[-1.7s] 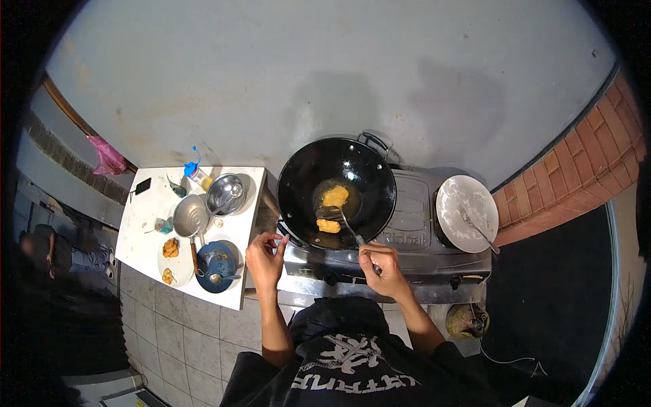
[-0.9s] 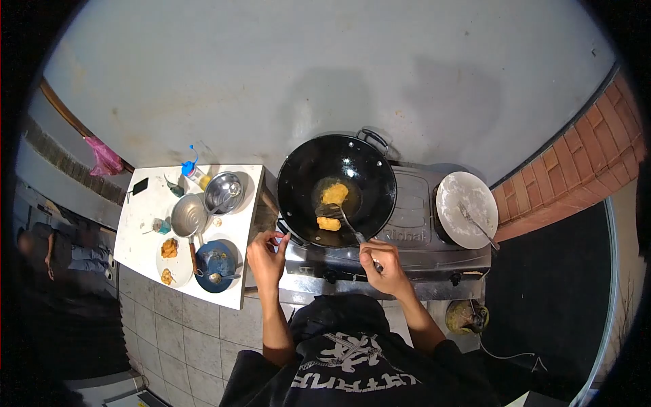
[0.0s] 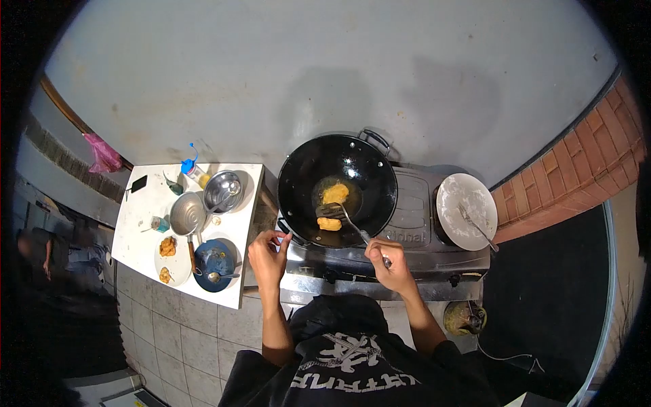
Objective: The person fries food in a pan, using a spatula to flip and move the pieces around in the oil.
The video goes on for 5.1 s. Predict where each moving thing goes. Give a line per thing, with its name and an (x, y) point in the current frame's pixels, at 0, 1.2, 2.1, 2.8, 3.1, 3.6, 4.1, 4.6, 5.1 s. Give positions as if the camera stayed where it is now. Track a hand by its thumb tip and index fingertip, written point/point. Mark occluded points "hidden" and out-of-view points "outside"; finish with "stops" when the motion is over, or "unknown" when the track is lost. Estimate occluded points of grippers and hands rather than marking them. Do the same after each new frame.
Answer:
slotted spatula with metal handle: (354, 226) (359, 226) (358, 225) (372, 217) (374, 213) (374, 212) (366, 209) (373, 205) (372, 194)
small golden fritter: (330, 224) (330, 224) (328, 223) (332, 220) (335, 216) (335, 210) stops
right hand: (367, 250)/(374, 259) (372, 240)/(376, 253) (374, 238)/(377, 252) (394, 224)/(385, 241) (381, 232)/(384, 236) (379, 225)/(386, 228) (373, 212)/(376, 213) (374, 203)/(382, 203) (362, 182)/(374, 180)

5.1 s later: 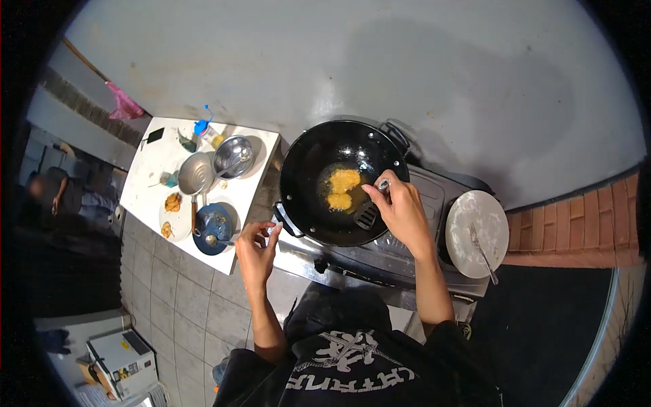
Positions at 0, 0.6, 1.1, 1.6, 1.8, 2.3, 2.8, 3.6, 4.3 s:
slotted spatula with metal handle: (373, 203) (374, 201) (372, 194) (378, 189) (374, 189) (366, 188) (358, 188) (358, 172) (361, 194)
small golden fritter: (340, 201) (340, 202) (332, 203) (335, 209) (335, 209) (331, 207) (337, 210) (350, 213) (350, 213)
large golden fritter: (345, 180) (345, 180) (345, 180) (343, 180) (333, 178) (323, 177) (314, 179) (337, 203) (332, 198)
left hand: (280, 227)/(270, 227) (293, 241)/(284, 241) (283, 238)/(273, 236) (294, 238)/(285, 234) (294, 238)/(285, 234) (290, 232)/(281, 230) (289, 238)/(281, 236) (277, 247)/(269, 245) (285, 240)/(277, 238)
right hand: (366, 189)/(380, 187) (368, 191)/(380, 185) (377, 182)/(384, 184) (380, 183)/(385, 179) (384, 176)/(385, 178) (383, 175)/(379, 178) (382, 171)/(378, 176) (374, 160)/(376, 162) (369, 177)/(374, 179)

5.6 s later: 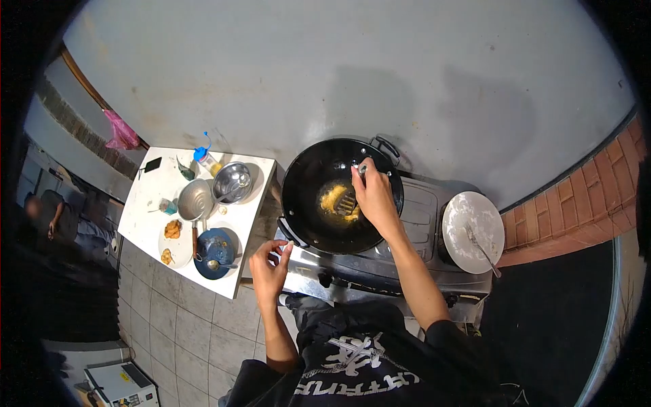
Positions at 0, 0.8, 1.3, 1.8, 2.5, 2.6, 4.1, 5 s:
slotted spatula with metal handle: (351, 193) (354, 191) (367, 199) (356, 195) (336, 176) (336, 177) (315, 186) (308, 190)
right hand: (354, 169)/(362, 173) (358, 175)/(364, 174) (369, 179)/(374, 183) (352, 172)/(360, 172) (325, 158)/(335, 158) (326, 159)/(335, 159) (296, 178)/(308, 170) (270, 194)/(282, 185)

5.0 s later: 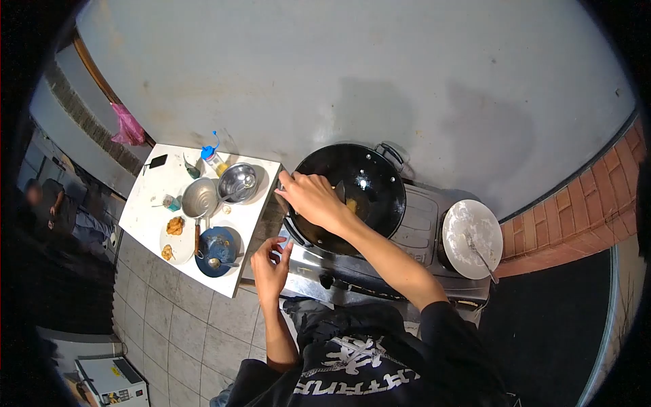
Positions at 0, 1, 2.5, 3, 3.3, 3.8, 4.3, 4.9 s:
slotted spatula with metal handle: (315, 189) (307, 193) (328, 181) (362, 196) (359, 196) (354, 194) (360, 194) (361, 194)
large golden fritter: hidden (320, 206) (336, 212) (338, 205) stops
right hand: (279, 191)/(291, 184) (264, 196)/(273, 187) (312, 158)/(327, 157) (356, 167)/(365, 171) (353, 169)/(362, 173) (348, 169)/(357, 172) (357, 173)/(364, 174) (356, 171)/(365, 173)

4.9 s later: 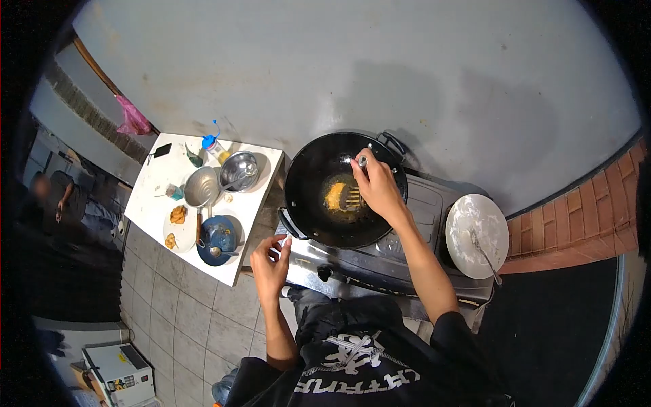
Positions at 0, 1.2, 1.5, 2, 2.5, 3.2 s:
slotted spatula with metal handle: (357, 187) (371, 192) (367, 193) (371, 186) (360, 182) (363, 183)
right hand: (352, 163)/(361, 165) (372, 172)/(380, 171) (363, 174)/(371, 172) (369, 166)/(375, 164) (345, 159)/(352, 155) (349, 160)/(356, 155)

